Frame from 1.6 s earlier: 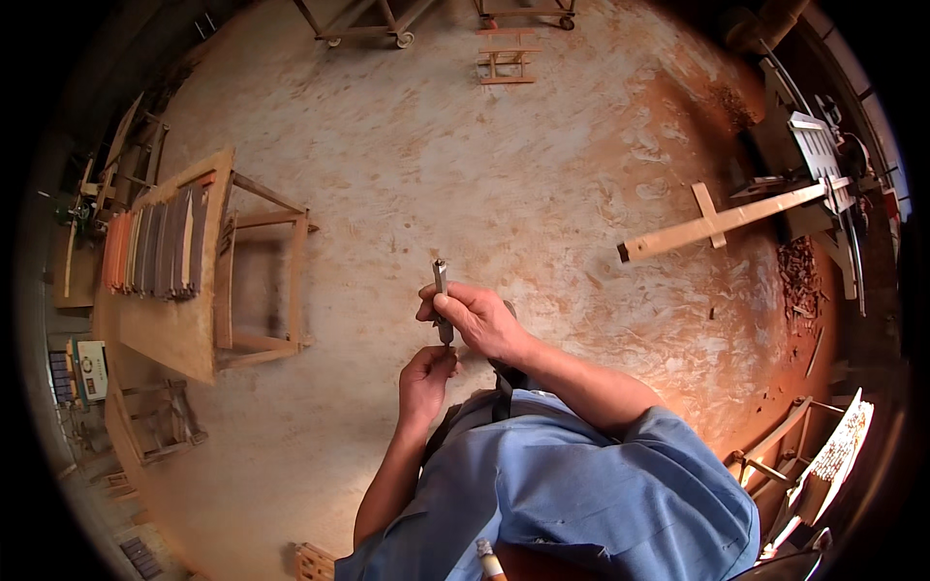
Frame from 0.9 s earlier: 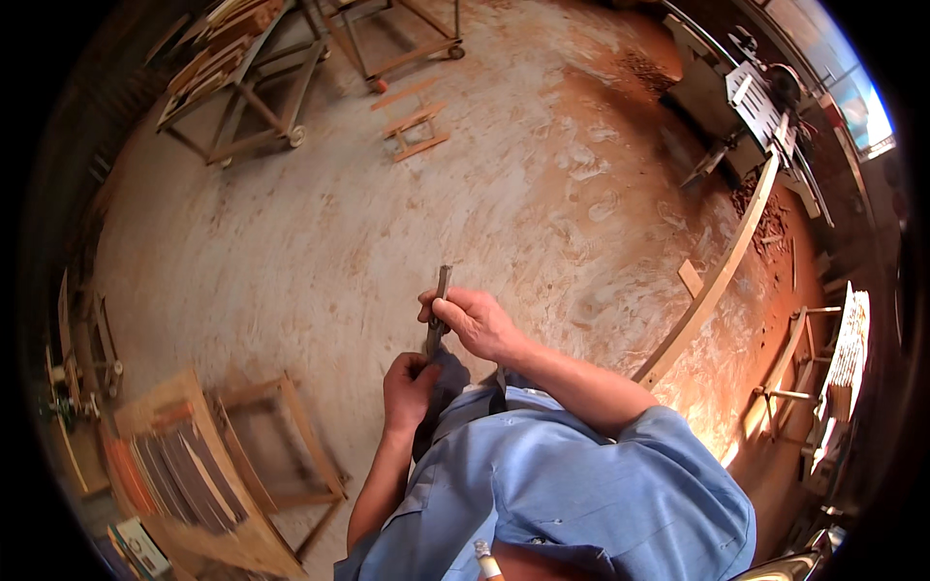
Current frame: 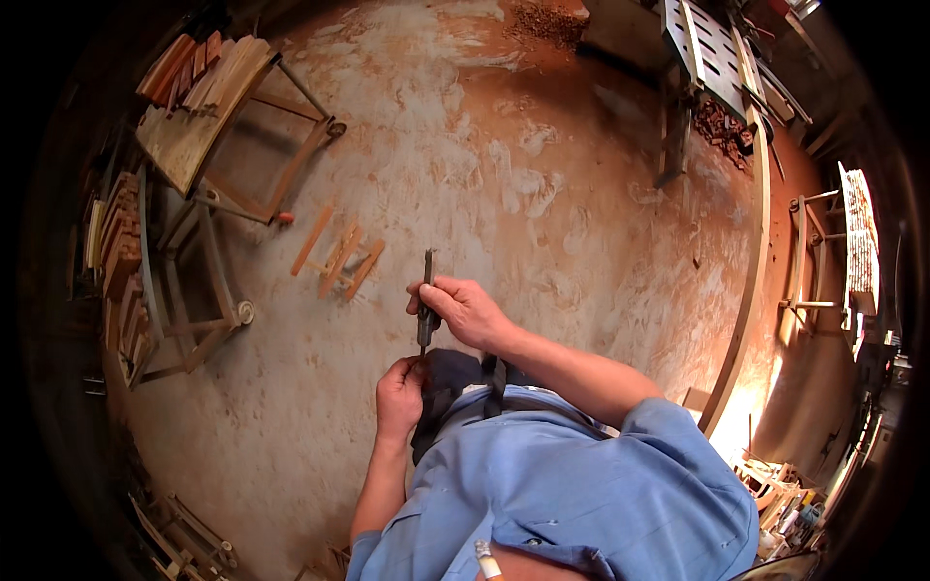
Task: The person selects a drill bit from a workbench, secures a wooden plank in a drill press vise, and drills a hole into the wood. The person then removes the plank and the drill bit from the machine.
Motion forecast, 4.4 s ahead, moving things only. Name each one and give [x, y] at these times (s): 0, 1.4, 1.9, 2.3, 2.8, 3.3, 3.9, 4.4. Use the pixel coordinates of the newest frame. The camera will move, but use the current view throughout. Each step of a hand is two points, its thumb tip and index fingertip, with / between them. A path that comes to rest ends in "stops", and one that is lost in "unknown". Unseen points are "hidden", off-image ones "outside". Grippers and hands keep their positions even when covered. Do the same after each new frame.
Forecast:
steel hollow-chisel drill bit: [426, 305] outside outside outside outside outside [203, 2] [200, 4]
left hand: [421, 364]/[427, 361] [328, 2]/[330, 2] outside outside outside outside [197, 5]/[200, 4] [197, 4]/[200, 4]
right hand: [422, 290]/[411, 299] outside outside outside outside outside [208, 0]/[209, 2] outside/[206, 3]

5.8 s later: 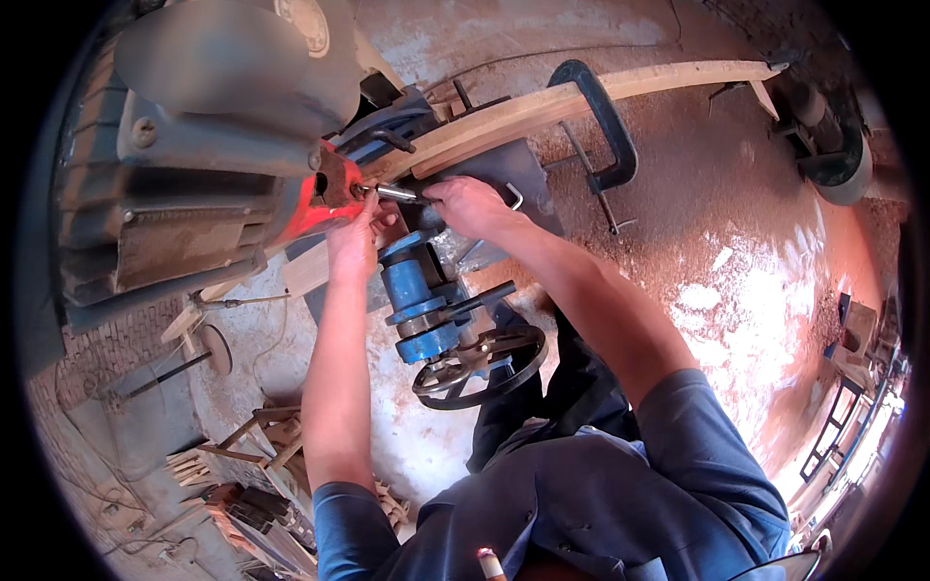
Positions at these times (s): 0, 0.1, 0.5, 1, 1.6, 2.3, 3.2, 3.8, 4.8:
steel hollow-chisel drill bit: [392, 193] [389, 193] [371, 194] [369, 191] [366, 194] stops
left hand: [373, 192]/[369, 189] [366, 193]/[362, 185] [347, 189]/[348, 174] [346, 194]/[345, 179] [346, 197]/[342, 180] [347, 193]/[346, 178] [346, 193]/[341, 178] [337, 201]/[337, 191] [344, 205]/[341, 189]
right hand: [438, 209]/[429, 195] [434, 210]/[425, 192] [451, 214]/[448, 202] [488, 233]/[484, 226] [506, 243]/[503, 237] [513, 257]/[510, 253] [514, 260]/[511, 255] [477, 248]/[473, 243] [396, 161]/[401, 168]

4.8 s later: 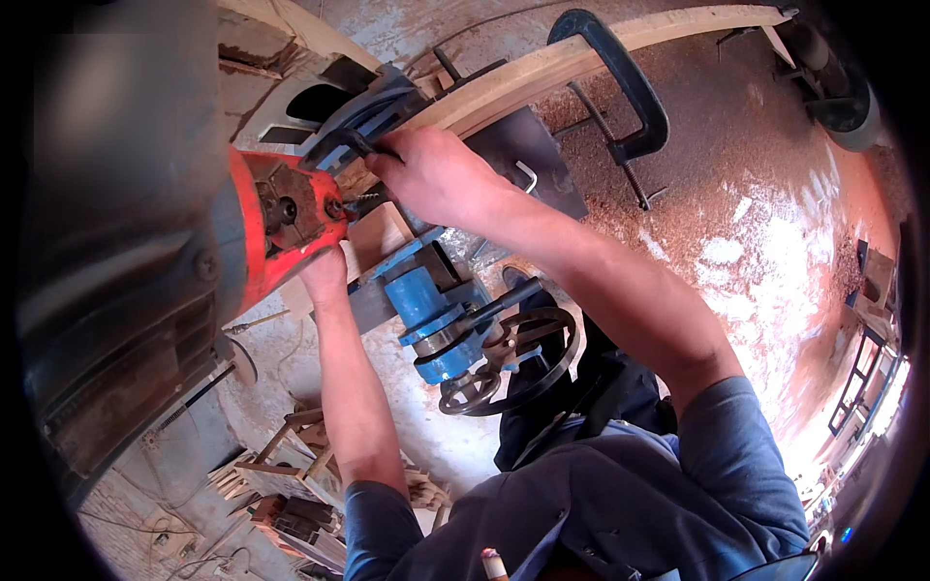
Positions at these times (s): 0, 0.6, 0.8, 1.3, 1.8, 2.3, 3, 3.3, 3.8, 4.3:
left hand: [330, 215]/[324, 198] [342, 220]/[329, 205] [350, 226]/[343, 212] [355, 214]/[352, 203] [365, 202]/[364, 206] [360, 203]/[359, 209] [364, 207]/[367, 217] [364, 207]/[367, 216] [364, 206]/[368, 214] [366, 205]/[369, 207]
right hand: [375, 162]/[384, 167] [487, 183]/[486, 184] [498, 211]/[495, 208] [496, 205]/[494, 202] [407, 198]/[411, 197] [381, 204]/[375, 204] [383, 203]/[371, 194] [384, 198]/[375, 192] [386, 204]/[376, 192] [403, 151]/[384, 173]

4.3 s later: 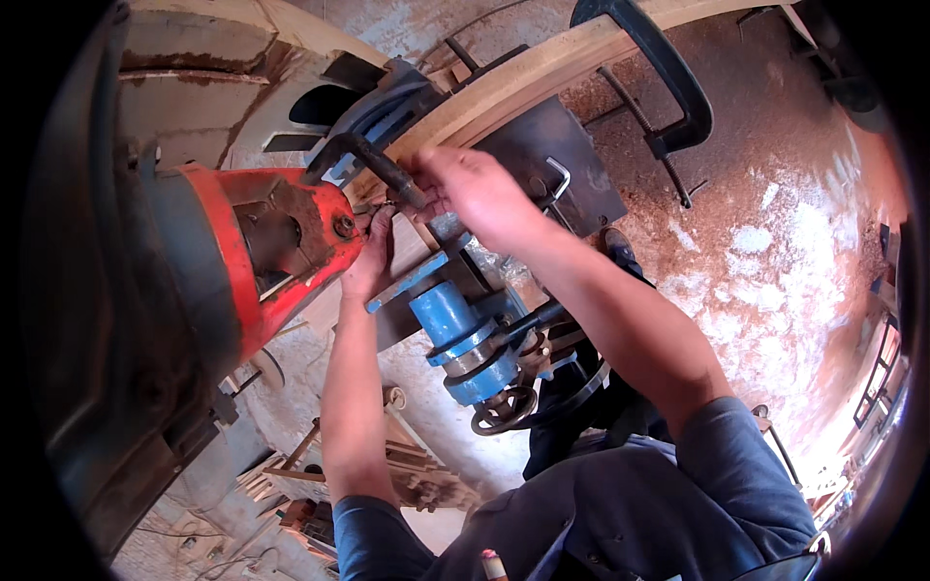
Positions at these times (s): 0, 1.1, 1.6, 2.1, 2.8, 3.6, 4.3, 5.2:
short pale wooden plank: [397, 251] [397, 251] [397, 251] [397, 251] [397, 251] [368, 269] [351, 256] [352, 254]
black bent feed lever: [372, 157] [356, 141] [357, 150] [370, 159] stops
left hand: [384, 210]/[387, 213] [374, 212]/[384, 221] [372, 218]/[380, 226] [374, 216]/[381, 225] [378, 212]/[380, 235] [368, 305]/[341, 261] [361, 290]/[333, 255] [353, 292]/[326, 252]
right hand: [418, 153]/[400, 177] [365, 154]/[386, 154] [367, 140]/[379, 187] [404, 202]/[401, 206] [394, 205]/[395, 207] [387, 197]/[376, 198] [391, 207]/[383, 200] [491, 140]/[478, 139]

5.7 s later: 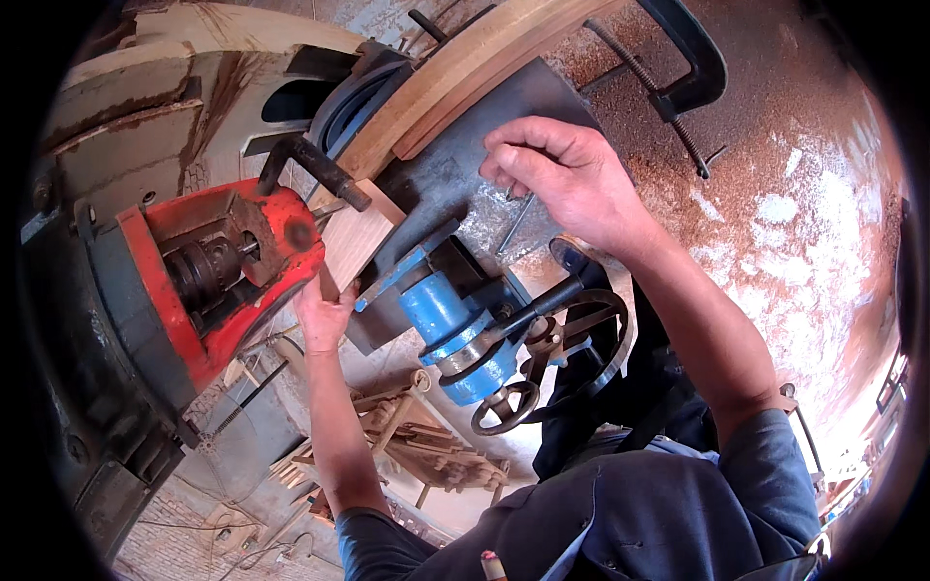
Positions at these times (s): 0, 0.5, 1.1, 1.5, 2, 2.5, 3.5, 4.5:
short pale wooden plank: [343, 247] [340, 250] [350, 245] [346, 270] [350, 241] [338, 258] stops
left hand: [351, 288]/[315, 245] [351, 290]/[314, 249] [353, 287]/[322, 247] [355, 287]/[323, 248] [349, 281]/[320, 241] [353, 271]/[314, 237] [356, 271]/[320, 248] [347, 268]/[317, 247]
right hand: [505, 154]/[488, 153] [454, 139]/[446, 129] [334, 134]/[342, 111] [254, 264]/[228, 220] [242, 266]/[229, 223] [251, 217]/[253, 187] [243, 246]/[237, 183] [244, 211]/[237, 155]

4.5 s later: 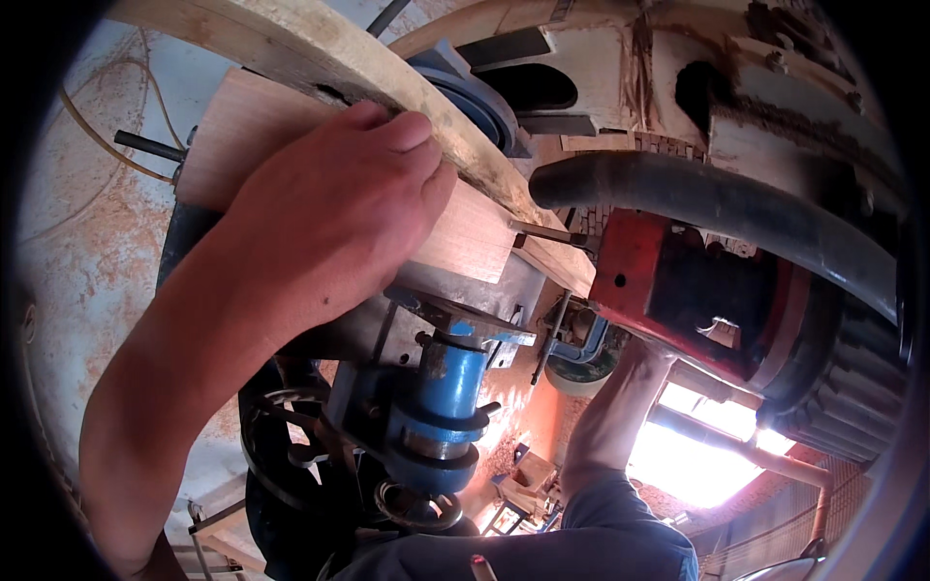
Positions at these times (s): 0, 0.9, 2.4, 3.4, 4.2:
short pale wooden plank: [356, 182] [366, 214] [393, 221] stops
dark T-shaped chuck key: hidden hidden [456, 290] [617, 249] hidden
left hand: [380, 217]/[435, 165] [371, 246]/[423, 192] [505, 406]/[512, 341] [597, 304]/[609, 216] [563, 291]/[583, 198]
right hand: [677, 269]/[674, 226] [664, 264]/[664, 227] [472, 311]/[476, 298] [629, 256]/[619, 234] [637, 214]/[621, 200]

